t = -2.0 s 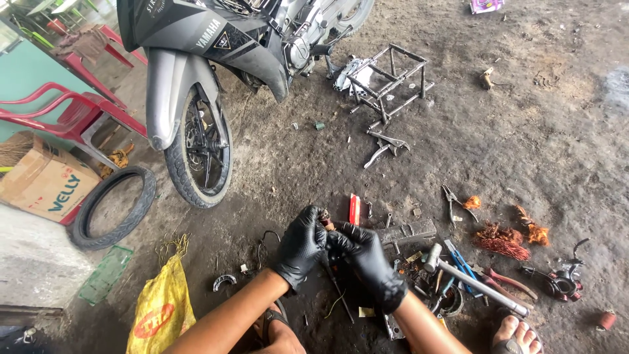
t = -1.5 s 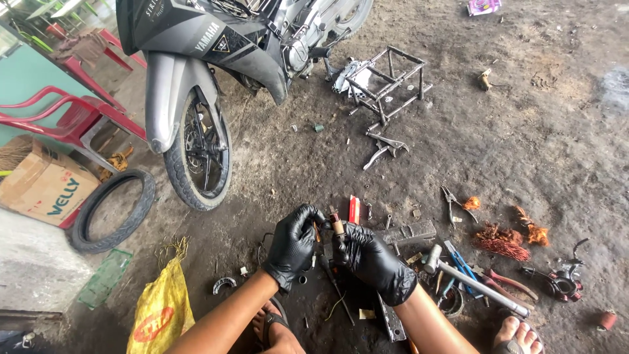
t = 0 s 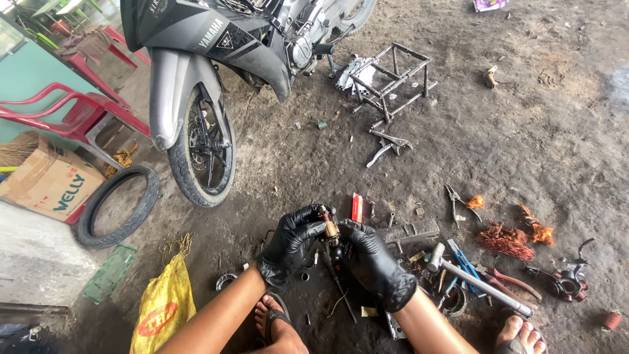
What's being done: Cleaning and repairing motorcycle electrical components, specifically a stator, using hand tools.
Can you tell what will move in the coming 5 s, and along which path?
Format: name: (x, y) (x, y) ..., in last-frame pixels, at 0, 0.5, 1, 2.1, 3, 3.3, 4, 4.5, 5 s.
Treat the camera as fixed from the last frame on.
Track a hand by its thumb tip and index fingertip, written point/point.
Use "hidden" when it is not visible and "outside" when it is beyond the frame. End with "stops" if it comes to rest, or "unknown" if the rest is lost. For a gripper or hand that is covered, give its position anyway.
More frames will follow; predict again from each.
tan insulation tape strip: (331, 229) (334, 226) (340, 227) (350, 219) (365, 212) hidden hidden hidden hidden
left hand: (321, 225)/(328, 214) (319, 220)/(328, 209) (324, 220)/(334, 214) (320, 216)/(331, 203) (317, 214)/(329, 202) (323, 216)/(326, 200) (329, 221)/(331, 216) (329, 223)/(330, 219) (325, 222)/(330, 210)
right hand: (343, 227)/(338, 231) (345, 225)/(337, 230) (350, 223)/(343, 226) (367, 217)/(354, 216) (378, 208)/(370, 207) (351, 223)/(348, 209) (344, 240)/(337, 228) (339, 245)/(336, 222) (339, 231)/(335, 221)

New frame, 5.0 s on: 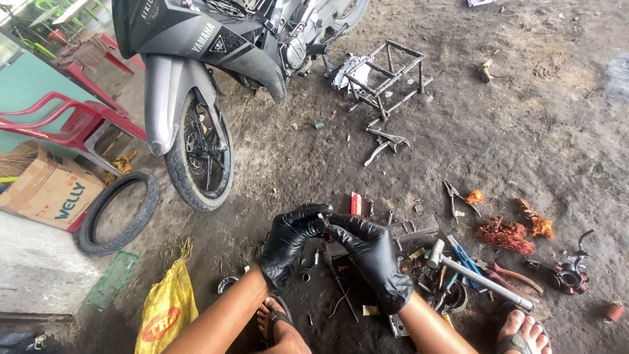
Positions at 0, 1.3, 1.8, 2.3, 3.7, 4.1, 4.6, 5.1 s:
small copper stator coil: (323, 225) (315, 228) (320, 225) (335, 218) (338, 214) (337, 213) (337, 212) (338, 218)
left hand: (321, 221)/(326, 209) (319, 217)/(325, 197) (315, 213)/(326, 196) (332, 227)/(328, 209) (331, 221)/(323, 203) (327, 218)/(324, 203) (329, 224)/(327, 212) (328, 228)/(327, 216)
right hand: (335, 230)/(332, 220) (352, 216)/(351, 216) (325, 238)/(323, 233) (335, 234)/(343, 222) (334, 231)/(342, 218) (344, 228)/(341, 222) (340, 232)/(343, 225) (336, 234)/(340, 229)

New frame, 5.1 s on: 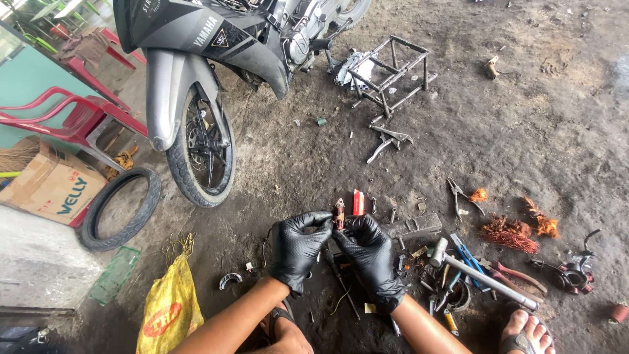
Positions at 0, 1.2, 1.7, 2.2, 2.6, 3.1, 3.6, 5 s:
small copper stator coil: (340, 215) (323, 209) (344, 228) (341, 226) (325, 218) (321, 212) (323, 211) (318, 208)
blue utility knife: (469, 260) (469, 260) (460, 245) (445, 183) (313, 228) (313, 240) (322, 234) (329, 231)
left hand: (330, 225)/(329, 213) (324, 220)/(327, 196) (346, 247)/(351, 214) (344, 249)/(346, 204) (330, 239)/(327, 197) (327, 237)/(321, 197) (330, 234)/(320, 196) (317, 223)/(318, 201)
right hand: (338, 232)/(342, 226) (476, 230)/(482, 234) (453, 253)/(465, 256) (455, 184)/(460, 174) (351, 237)/(342, 210) (344, 249)/(336, 223) (341, 246)/(338, 220) (341, 240)/(340, 220)

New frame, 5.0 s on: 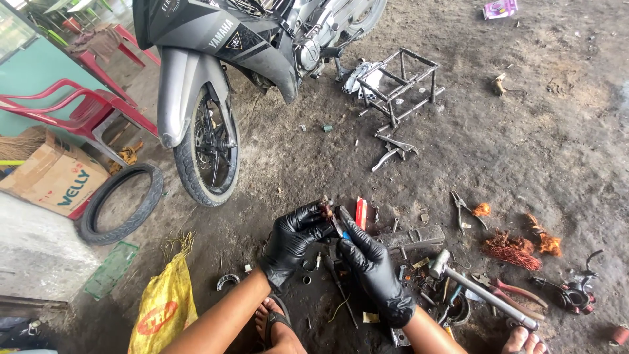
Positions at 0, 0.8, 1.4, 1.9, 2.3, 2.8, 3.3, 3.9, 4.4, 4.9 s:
blue utility knife: (345, 235) (348, 236) (344, 238) (354, 253) (359, 225) (343, 239) (344, 238) (342, 241) stops
right hand: (348, 246)/(347, 226) (348, 247)/(345, 221) (344, 248)/(341, 228) (350, 239)/(343, 221) (360, 230)/(355, 210) (341, 249)/(339, 219) (344, 250)/(341, 226) (344, 256)/(339, 232) (344, 254)/(339, 229) (340, 251)/(336, 228)

